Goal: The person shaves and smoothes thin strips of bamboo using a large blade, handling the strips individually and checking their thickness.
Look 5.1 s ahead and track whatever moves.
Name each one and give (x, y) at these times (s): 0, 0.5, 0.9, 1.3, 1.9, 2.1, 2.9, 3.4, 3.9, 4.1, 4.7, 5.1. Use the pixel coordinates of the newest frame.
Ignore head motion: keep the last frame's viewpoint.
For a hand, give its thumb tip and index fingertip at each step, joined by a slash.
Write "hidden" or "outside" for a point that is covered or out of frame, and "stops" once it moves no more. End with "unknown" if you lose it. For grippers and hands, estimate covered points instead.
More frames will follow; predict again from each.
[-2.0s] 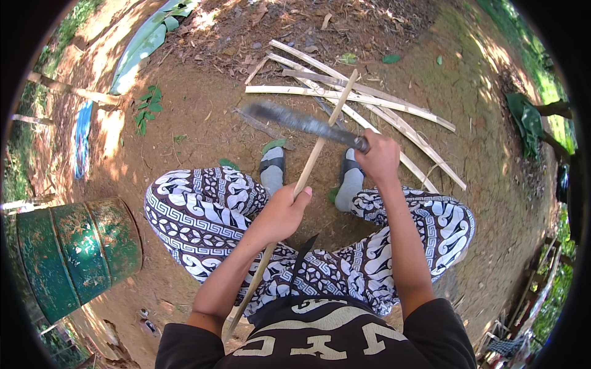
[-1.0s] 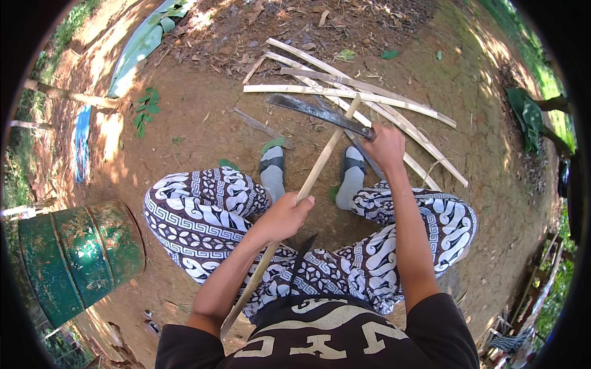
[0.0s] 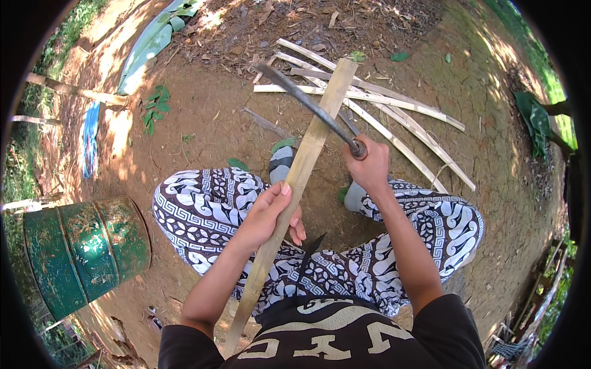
large machete: (319, 112) (281, 155) (334, 111) (287, 167) (338, 114) (396, 97) (269, 190) (288, 152) (269, 193) (275, 185) (374, 113) (263, 178)
long flat bamboo strip: (291, 194) (296, 189) (296, 203) (299, 202) (302, 203) (300, 199) (292, 198) (299, 194) (298, 201) (296, 200) (297, 200) (292, 198)
left hand: (285, 183)/(298, 196) (286, 182)/(298, 211) (292, 194)/(298, 221) (295, 190)/(302, 217) (296, 195)/(299, 223) (297, 187)/(301, 215) (289, 168)/(297, 200) (298, 168)/(304, 200) (297, 173)/(306, 197) (297, 169)/(302, 202) (295, 166)/(302, 200) (288, 165)/(305, 187)
right hand: (348, 146)/(356, 151) (340, 164)/(346, 158) (366, 141)/(373, 140) (342, 165)/(349, 161) (375, 137)/(382, 138) (397, 129)/(401, 135) (321, 183)/(327, 177) (338, 168)/(344, 165) (322, 187)/(327, 182) (326, 177)/(331, 173) (374, 143)/(379, 149) (321, 194)/(328, 188)

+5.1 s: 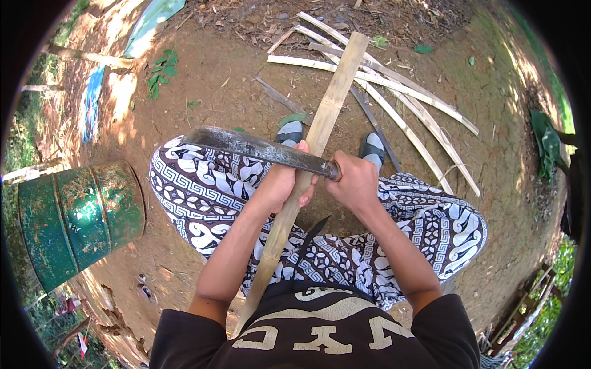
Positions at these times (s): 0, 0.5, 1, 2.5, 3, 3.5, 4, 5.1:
large machete: (272, 152) (403, 95) (280, 146) (318, 90) (350, 83) (396, 71) (427, 76) (393, 76)
long flat bamboo strip: (303, 177) (301, 184) (298, 182) (298, 185) (299, 184) (301, 173) (306, 130) (334, 148)
left hand: (303, 141)/(317, 166) (306, 147)/(312, 172) (303, 146)/(313, 163) (307, 146)/(316, 164) (305, 144)/(313, 166) (318, 156)/(306, 178) (366, 98)/(348, 117) (325, 133)/(331, 152)
right hand: (332, 176)/(341, 171) (398, 125)/(402, 133) (336, 170)/(343, 169) (319, 159)/(326, 161) (347, 132)/(353, 142) (392, 114)/(398, 114) (397, 114)/(398, 129) (364, 122)/(362, 136)

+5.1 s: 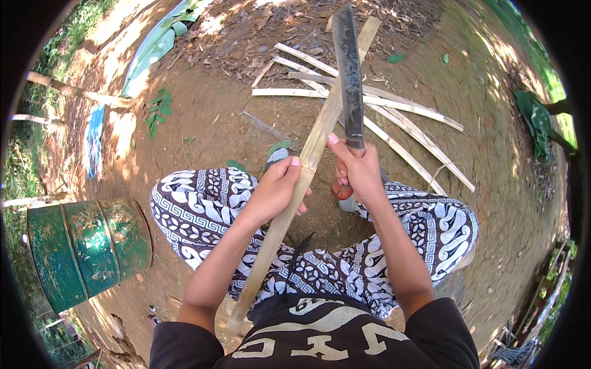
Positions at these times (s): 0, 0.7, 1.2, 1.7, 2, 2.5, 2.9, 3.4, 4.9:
large machete: (351, 92) (269, 180) (310, 132) (318, 133) (318, 131) (357, 102) (378, 96) (299, 172) (289, 179)
long flat bamboo strip: (307, 168) (305, 154) (304, 159) (304, 163) (302, 169) (304, 176) (301, 176) (304, 171) (303, 155)
left hand: (296, 155)/(307, 172) (292, 157)/(301, 177) (294, 163)/(305, 178) (293, 165)/(304, 181) (292, 170)/(302, 185) (294, 176)/(303, 192) (291, 179)/(302, 194) (294, 172)/(302, 189) (291, 147)/(302, 163)
right hand: (330, 141)/(332, 153) (322, 178)/(327, 171) (355, 150)/(359, 146) (360, 149)/(366, 149) (360, 148)/(364, 148) (381, 137)/(387, 138) (390, 133)/(396, 136) (348, 168)/(350, 164) (340, 164)/(345, 162)

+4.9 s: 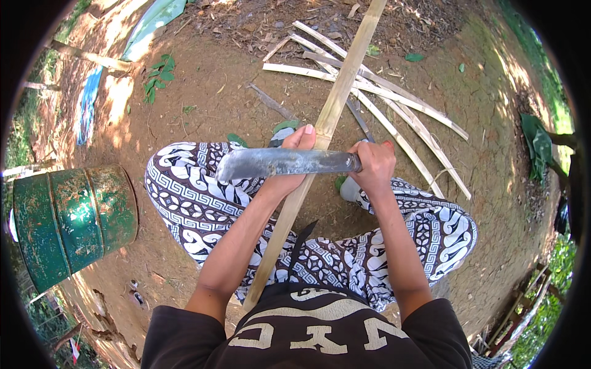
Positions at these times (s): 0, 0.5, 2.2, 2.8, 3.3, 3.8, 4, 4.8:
large machete: (300, 161) (367, 90) (287, 163) (314, 132) (315, 144) (316, 159) (408, 81) (290, 164)
long flat bamboo strip: (322, 138) (329, 136) (343, 104) (346, 106) (348, 109) (348, 119) (360, 122) (340, 105)
left hand: (311, 129)/(319, 147) (318, 125)/(326, 146) (319, 148)/(328, 169) (322, 148)/(330, 171) (321, 152)/(328, 177) (320, 159)/(325, 182) (324, 165)/(328, 190) (315, 142)/(326, 167)
right hand: (355, 153)/(361, 152) (359, 136)/(363, 151) (344, 165)/(349, 159) (361, 149)/(369, 148) (372, 148)/(376, 148) (374, 144)/(379, 144) (415, 123)/(419, 128) (345, 167)/(349, 160)

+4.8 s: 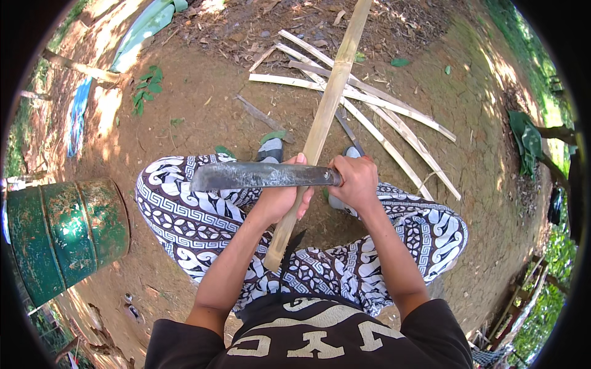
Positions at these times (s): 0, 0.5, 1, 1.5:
large machete: (277, 175) (300, 143) (298, 166) (312, 162)
long flat bamboo strip: (325, 115) (331, 118) (330, 123) (332, 132)
left hand: (301, 154)/(313, 178) (305, 161)/(314, 184) (303, 166)/(311, 189) (305, 170)/(311, 192)
right hand: (332, 176)/(336, 170) (350, 156)/(357, 155) (352, 157)/(358, 158) (365, 148)/(372, 146)

